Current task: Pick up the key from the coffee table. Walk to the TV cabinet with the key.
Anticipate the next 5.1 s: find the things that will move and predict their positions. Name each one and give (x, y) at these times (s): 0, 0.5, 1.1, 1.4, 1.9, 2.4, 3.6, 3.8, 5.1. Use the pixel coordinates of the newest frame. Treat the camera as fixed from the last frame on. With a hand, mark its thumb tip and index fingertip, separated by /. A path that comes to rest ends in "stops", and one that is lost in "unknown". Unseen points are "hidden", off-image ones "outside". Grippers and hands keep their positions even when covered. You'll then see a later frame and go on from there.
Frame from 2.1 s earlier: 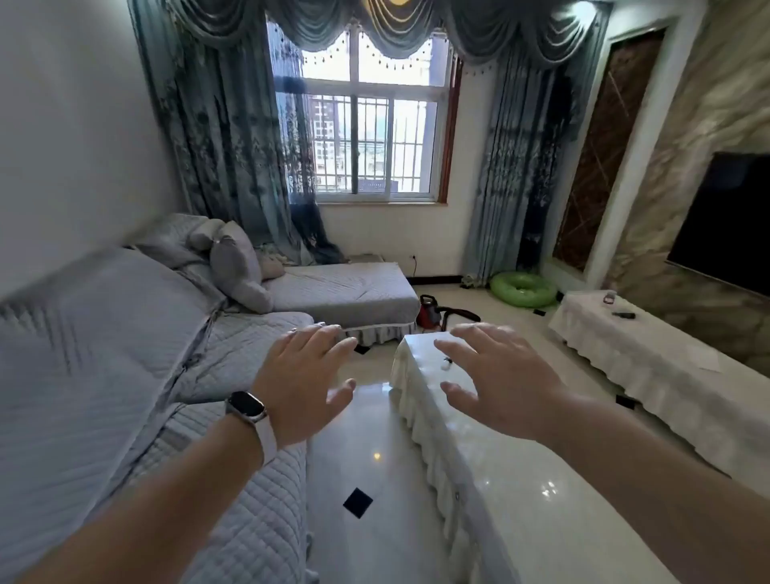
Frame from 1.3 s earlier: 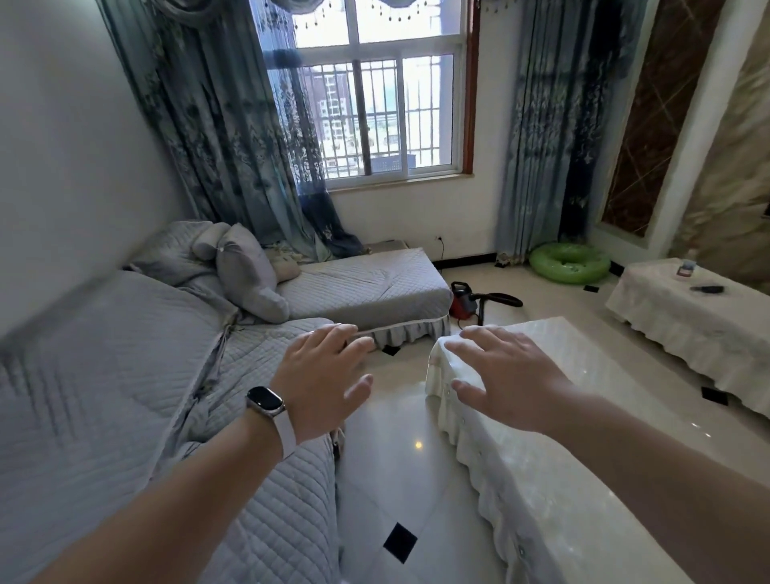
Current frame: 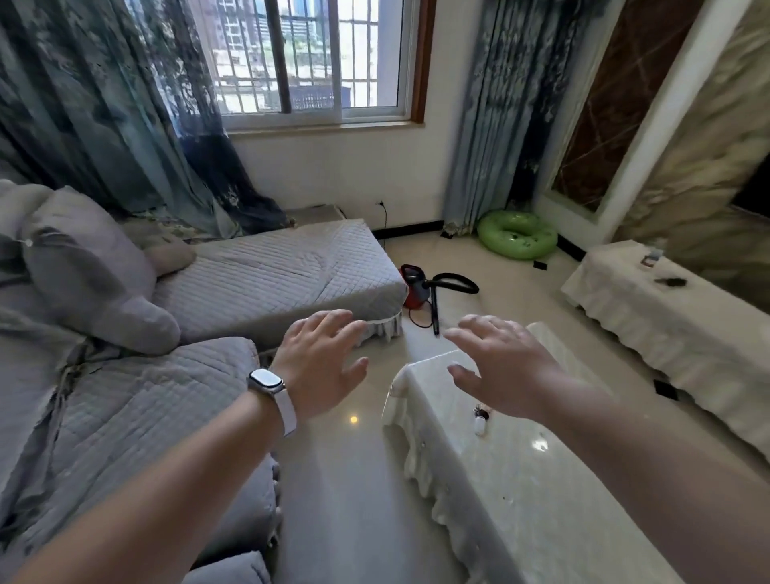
single key with white tag: hidden (461, 367) (461, 367) (461, 367) (461, 367) (461, 367) (469, 370) (467, 367) (523, 264)
key bunch with black fob: (481, 419) (481, 419) (481, 419) (481, 419) (481, 419) (481, 419) (484, 417) (483, 413) (543, 297)
left hand: (366, 362)/(362, 328) (381, 287)/(379, 266) (444, 217)/(445, 205) (477, 217)/(482, 208) (499, 237)/(513, 233) (489, 309)/(498, 311) (466, 366)/(462, 365) (465, 363)/(462, 363) (532, 261)/(532, 258)
right hand: (451, 365)/(447, 333) (452, 299)/(453, 279) (487, 233)/(491, 228) (516, 228)/(523, 229) (517, 250)/(531, 252) (509, 329)/(519, 336) (482, 412)/(487, 417) (482, 409)/(484, 413) (541, 297)/(542, 287)

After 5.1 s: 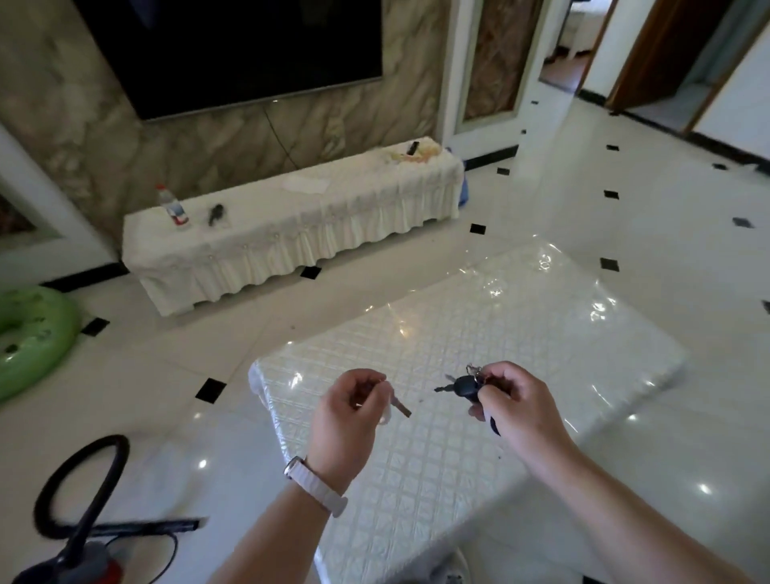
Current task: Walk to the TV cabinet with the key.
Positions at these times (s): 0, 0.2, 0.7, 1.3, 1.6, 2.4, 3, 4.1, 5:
single key with white tag: (392, 405) (412, 393) (600, 379) outside outside outside outside outside (750, 88)
key bunch with black fob: (467, 388) (505, 387) (713, 402) outside outside outside outside outside outside
left hand: (384, 386)/(387, 385) (404, 368)/(411, 369) (592, 347)/(607, 354) outside outside outside outside outside (748, 77)/(750, 76)
right hand: (483, 393)/(473, 387) (524, 397)/(513, 389) (753, 418)/(755, 403) outside outside outside outside outside outside

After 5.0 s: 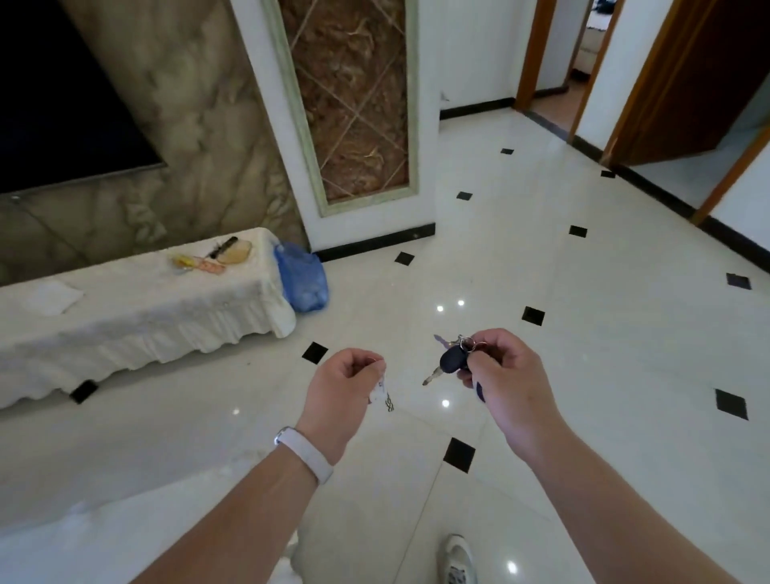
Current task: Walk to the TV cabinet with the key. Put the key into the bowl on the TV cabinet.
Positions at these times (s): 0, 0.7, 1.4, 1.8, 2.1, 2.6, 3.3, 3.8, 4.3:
single key with white tag: (381, 393) (310, 274) (203, 186) (186, 176) (175, 154) (159, 150) (188, 203) (224, 247) (228, 238)
key bunch with black fob: (455, 359) (370, 229) (250, 153) (228, 147) (212, 137) (199, 137) (208, 186) (232, 240) (226, 235)
left hand: (379, 364)/(383, 363) (301, 259)/(304, 256) (198, 176)/(200, 175) (181, 170)/(182, 169) (171, 152)/(171, 151) (157, 152)/(158, 150) (186, 202)/(189, 202) (222, 246)/(224, 245) (214, 234)/(212, 235)
right hand: (475, 362)/(462, 350) (384, 231)/(373, 224) (265, 156)/(255, 151) (241, 149)/(231, 145) (219, 136)/(212, 132) (206, 137)/(200, 134) (214, 186)/(211, 187) (235, 241)/(234, 241) (234, 230)/(235, 230)

